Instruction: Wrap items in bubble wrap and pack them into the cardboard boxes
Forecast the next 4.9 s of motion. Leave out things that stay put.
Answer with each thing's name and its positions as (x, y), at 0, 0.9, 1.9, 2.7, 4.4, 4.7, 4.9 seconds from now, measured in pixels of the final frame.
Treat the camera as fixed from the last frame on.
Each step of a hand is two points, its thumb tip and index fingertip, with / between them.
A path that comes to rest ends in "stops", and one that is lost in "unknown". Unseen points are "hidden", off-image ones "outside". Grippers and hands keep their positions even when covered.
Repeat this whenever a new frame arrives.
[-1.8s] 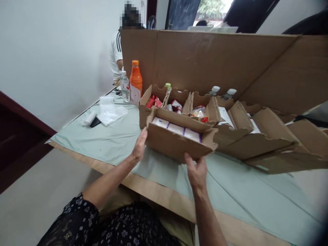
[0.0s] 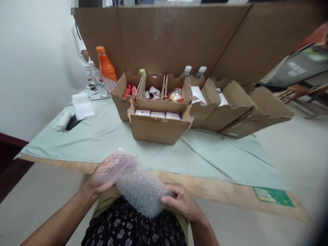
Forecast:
long bubble wrap sheet: (134, 183) (155, 156) (160, 157) (155, 162) (161, 116) (163, 114) (159, 114)
right hand: (161, 197)/(162, 200) (185, 151)/(185, 147) (185, 155)/(185, 150) (179, 167)/(179, 157) (184, 112)/(188, 114) (186, 106)/(181, 109) (195, 122)/(196, 114)

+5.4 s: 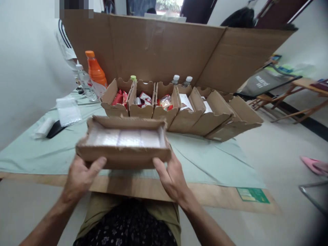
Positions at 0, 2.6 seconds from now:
cardboard box of white and purple packs: (125, 145) (90, 101)
long bubble wrap sheet: (126, 138) (95, 93)
left hand: (108, 149)/(98, 134) (109, 133)/(101, 123)
right hand: (157, 152)/(163, 131) (116, 150)/(113, 147)

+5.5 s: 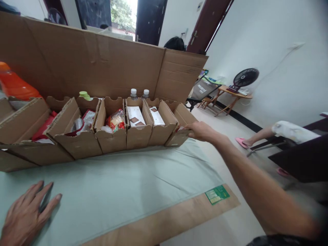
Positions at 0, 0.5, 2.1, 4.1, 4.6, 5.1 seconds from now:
cardboard box of red snack packets: (180, 125) (181, 157) (182, 121) stops
small bubble wrap roll: hidden hidden (118, 198) (95, 190) (91, 197) (90, 203)
left hand: (54, 198)/(51, 186) (55, 197)/(52, 186) (121, 203)/(120, 199) (93, 184)/(99, 181) (100, 191)/(98, 189) (99, 192)/(97, 183)
right hand: (189, 135)/(184, 130) (174, 156)/(181, 157) (194, 175)/(189, 152) (168, 123)/(166, 125) (152, 129)/(153, 129) (139, 175)/(146, 165)

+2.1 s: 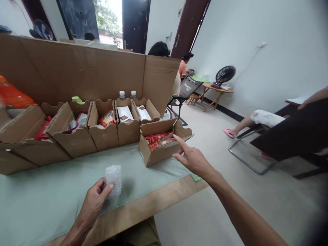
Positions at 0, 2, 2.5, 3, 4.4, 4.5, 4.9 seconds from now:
small bubble wrap roll: (113, 180) (93, 177) (90, 183) (89, 186) (90, 181) (89, 181) (82, 180)
small bubble wrap roll: hidden hidden hidden (120, 156) (101, 185) (101, 184) (96, 179)
left hand: (115, 182)/(116, 182) (91, 171)/(97, 170) (98, 176)/(96, 177) (96, 176)/(94, 172) (98, 181)/(94, 170) (98, 181)/(94, 172) (88, 174)/(89, 170)
right hand: (174, 154)/(170, 137) (153, 116)/(152, 119) (141, 124)/(143, 124) (127, 155)/(133, 148) unknown

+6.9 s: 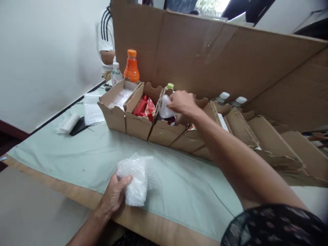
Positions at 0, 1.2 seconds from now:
small bubble wrap roll: (127, 174) (46, 147)
small bubble wrap roll: (139, 174) (56, 143)
small bubble wrap roll: (136, 188) (64, 140)
small bubble wrap piece: (166, 107) (84, 133)
left hand: (132, 174)/(133, 167) (61, 148)/(42, 140)
right hand: (176, 100)/(175, 102) (90, 139)/(91, 128)

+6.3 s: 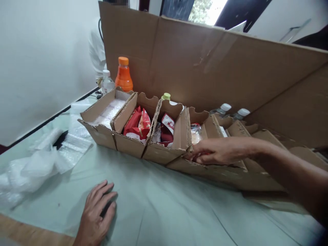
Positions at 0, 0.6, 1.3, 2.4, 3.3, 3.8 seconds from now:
long bubble wrap sheet: (110, 113) (110, 113) (110, 113) outside (43, 155) (43, 155)
left hand: (110, 201)/(115, 195) (110, 201)/(115, 195) (85, 215)/(93, 206) (85, 210)/(92, 202) stops
right hand: (185, 139)/(189, 144) (134, 135)/(132, 137) (67, 164)/(70, 153) outside/(5, 34) (17, 168)/(23, 143) (70, 198)/(71, 179)

